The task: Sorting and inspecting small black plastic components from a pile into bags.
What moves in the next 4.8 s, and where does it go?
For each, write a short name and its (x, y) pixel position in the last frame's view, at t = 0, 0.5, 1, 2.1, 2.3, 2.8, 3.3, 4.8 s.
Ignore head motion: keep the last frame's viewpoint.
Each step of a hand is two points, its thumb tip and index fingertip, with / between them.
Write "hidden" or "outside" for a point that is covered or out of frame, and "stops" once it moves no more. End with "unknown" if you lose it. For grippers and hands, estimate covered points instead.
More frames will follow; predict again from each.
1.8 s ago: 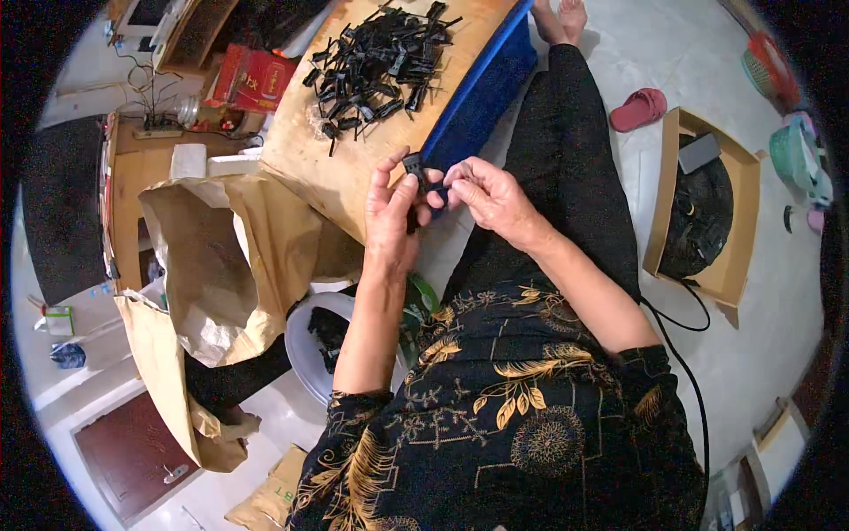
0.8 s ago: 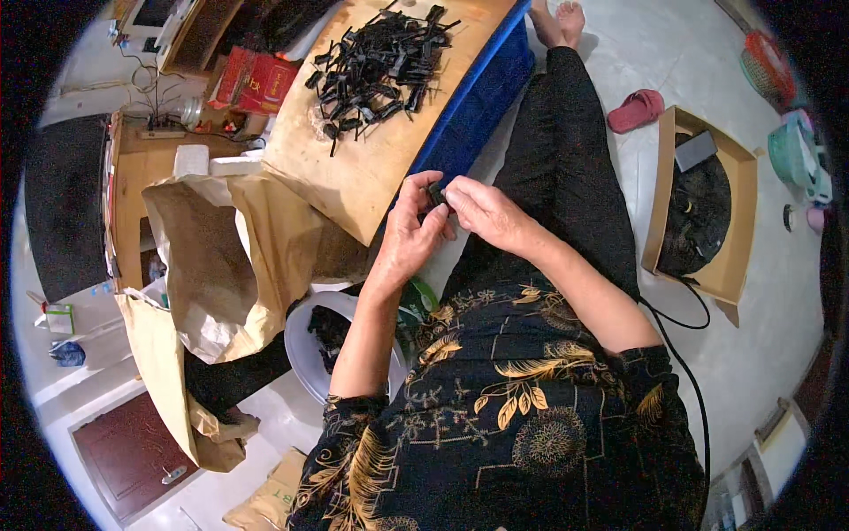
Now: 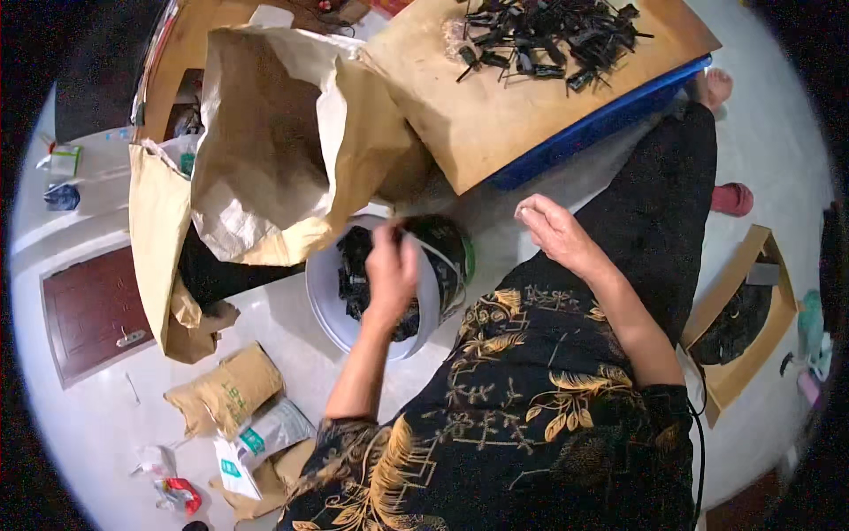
small black plastic component: (468, 57) (468, 57) (449, 82) (538, 169) (552, 179) (573, 207) (569, 207) (568, 185)
thin metal trimming blade: hidden hidden (555, 189) (544, 193) (573, 188) (594, 180) (583, 182) hidden
left hand: (409, 238)/(399, 224) (440, 148)/(431, 129) (444, 94)/(439, 76) (518, 170)/(513, 152) (535, 183)/(536, 164) (554, 204)/(560, 189) (562, 218)/(547, 166) (565, 198)/(569, 162)
right hand: (521, 213)/(517, 221) (548, 195)/(544, 207) (551, 194)/(548, 206) (551, 203)/(554, 193) (567, 197)/(570, 188) (571, 191)/(574, 191) (569, 191)/(571, 197) (585, 188)/(569, 196)

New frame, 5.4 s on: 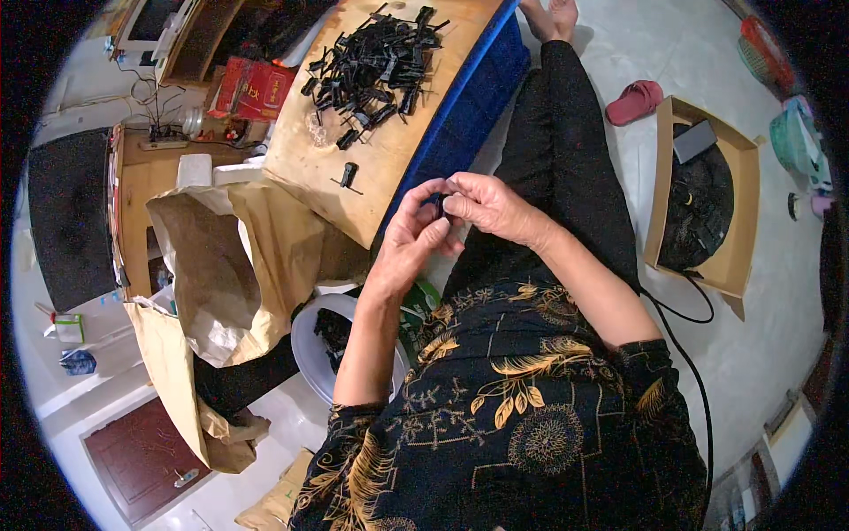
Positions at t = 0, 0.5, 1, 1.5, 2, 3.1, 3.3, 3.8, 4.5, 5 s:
small black plastic component: (439, 203) (426, 200) (426, 201) (426, 199) (428, 201) (315, 316) hidden hidden hidden hidden
small black plastic component: (349, 174) (349, 174) (349, 174) (349, 174) (349, 174) (349, 174) (349, 174) (346, 175) (366, 187) (399, 192)
thin metal trimming blade: hidden hidden hidden hidden hidden hidden hidden (450, 214) (438, 196) (438, 186)
left hand: (447, 218)/(445, 185) (434, 213)/(426, 186) (435, 213)/(425, 188) (431, 210)/(427, 186) (432, 209)/(427, 187) (355, 307)/(348, 290) (338, 322)/(326, 305) (358, 193)/(359, 185) (377, 196)/(369, 188) (400, 204)/(394, 204)
right hand: (446, 202)/(439, 204) (436, 200)/(426, 199) (437, 199)/(427, 202) (437, 198)/(426, 201) (433, 201)/(423, 197) (445, 212)/(440, 220) (443, 214)/(441, 223) (447, 217)/(454, 228) (434, 199)/(435, 210) (426, 193)/(431, 200)

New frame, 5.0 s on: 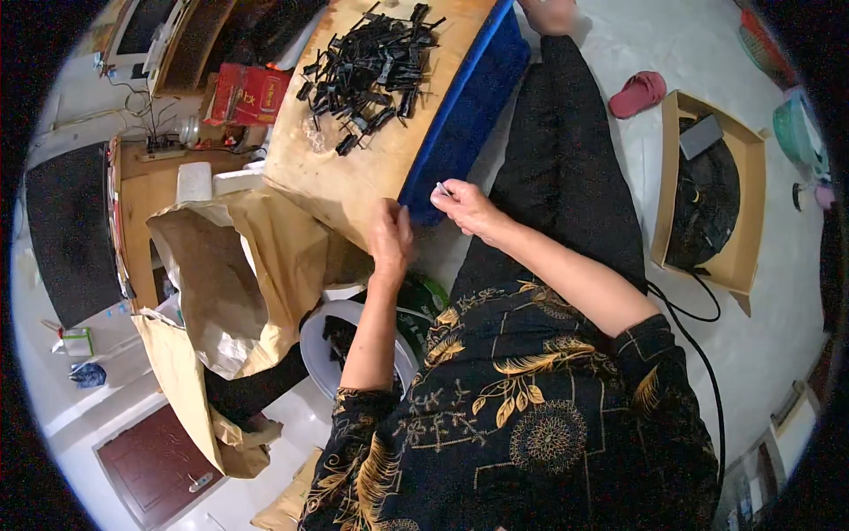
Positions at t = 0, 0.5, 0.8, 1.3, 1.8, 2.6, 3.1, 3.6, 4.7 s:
small black plastic component: (416, 193) (452, 198) (471, 200) stops
small black plastic component: (348, 143) (348, 143) (344, 153) (359, 211) (432, 224) (406, 250) (424, 232) (371, 253) (394, 231)
thin metal trimming blade: (442, 189) (475, 169) (481, 171) (467, 180) (440, 201) hidden hidden (400, 260) hidden
left hand: (405, 207)/(399, 207) (356, 166)/(351, 163) (347, 154)/(343, 142) (371, 207)/(367, 206) (434, 235)/(433, 235) (417, 258)/(406, 231) (431, 246)/(420, 226) (366, 252)/(361, 230) (412, 236)/(406, 214)
right hand: (430, 196)/(436, 203) (469, 174)/(466, 183) (472, 175)/(470, 184) (462, 186)/(460, 194) (438, 205)/(439, 220) (417, 250)/(407, 231) (432, 233)/(426, 218) (407, 250)/(404, 242) (411, 223)/(412, 234)

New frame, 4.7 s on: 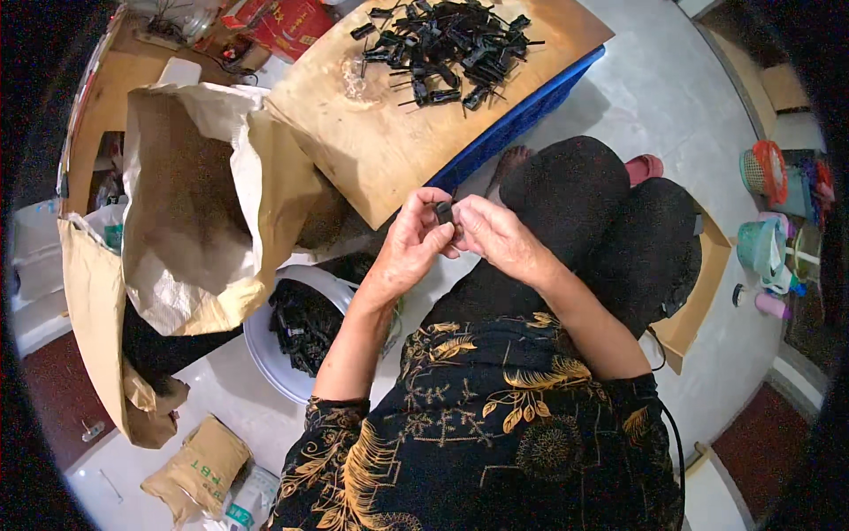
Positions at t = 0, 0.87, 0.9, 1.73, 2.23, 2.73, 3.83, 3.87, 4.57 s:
small black plastic component: (461, 206) (461, 206) (461, 206) (461, 206) (461, 206) hidden (452, 213) (452, 215) (435, 203)
small black plastic component: (443, 212) (465, 244) (467, 257) hidden hidden hidden hidden hidden hidden
left hand: (457, 224)/(450, 200) (471, 229)/(467, 234) (469, 234)/(468, 242) (471, 258)/(464, 256) (517, 181)/(510, 183) (524, 131)/(509, 122) (433, 229)/(434, 229) (436, 232)/(437, 232) (457, 218)/(445, 190)
right hand: (462, 211)/(452, 222) (531, 163)/(515, 163) (543, 157)/(524, 158) (525, 169)/(508, 175) (569, 151)/(559, 152) (528, 162)/(519, 166) (473, 213)/(466, 217) (475, 218)/(467, 221) (470, 199)/(447, 188)

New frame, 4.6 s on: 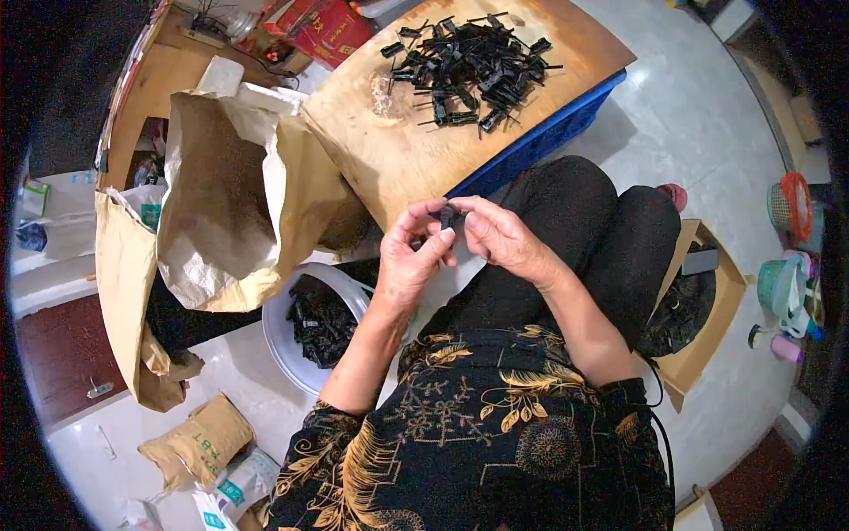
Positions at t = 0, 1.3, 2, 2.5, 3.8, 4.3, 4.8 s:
small black plastic component: (448, 218) (413, 199) (450, 225) (434, 210) hidden hidden hidden
thin metal trimming blade: hidden (436, 216) (472, 208) hidden (452, 213) (459, 205) (454, 205)
left hand: (452, 235)/(444, 210) (414, 206)/(406, 180) (461, 244)/(457, 205) (449, 223)/(443, 206) (348, 264)/(342, 250) (440, 106)/(426, 93) (373, 105)/(372, 113)
right hand: (465, 219)/(448, 207) (451, 207)/(444, 199) (455, 224)/(456, 228) (451, 215)/(448, 218) stops

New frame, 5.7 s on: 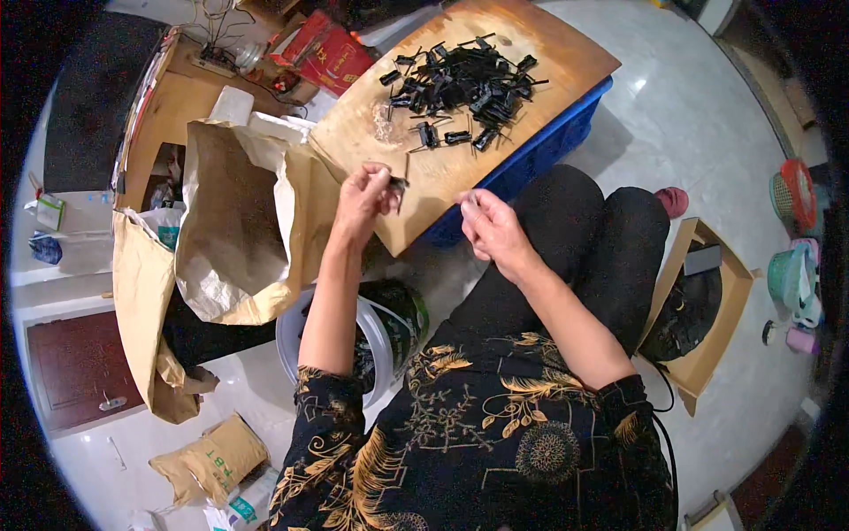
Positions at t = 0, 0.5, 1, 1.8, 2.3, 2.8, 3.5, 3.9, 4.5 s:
small black plastic component: (397, 185) (449, 235) (446, 237) (437, 233) (446, 215) (453, 206) (439, 215) (450, 225) (437, 223)
thin metal trimming blade: (472, 198) (482, 202) (467, 213) (457, 213) hidden hidden (456, 213) (472, 211) hidden
left hand: (387, 170)/(390, 171) (444, 215)/(448, 205) (445, 214)/(458, 186) (443, 255)/(426, 195) (444, 227)/(445, 202) (450, 221)/(450, 196) (438, 224)/(440, 196) (452, 237)/(455, 207) (447, 236)/(445, 219)
right hand: (464, 208)/(457, 212) (470, 211)/(467, 218) (455, 227)/(447, 221) (446, 236)/(454, 227) (464, 213)/(447, 215) (456, 210)/(443, 204) (456, 218)/(443, 223) (463, 224)/(455, 230) (449, 227)/(449, 239)

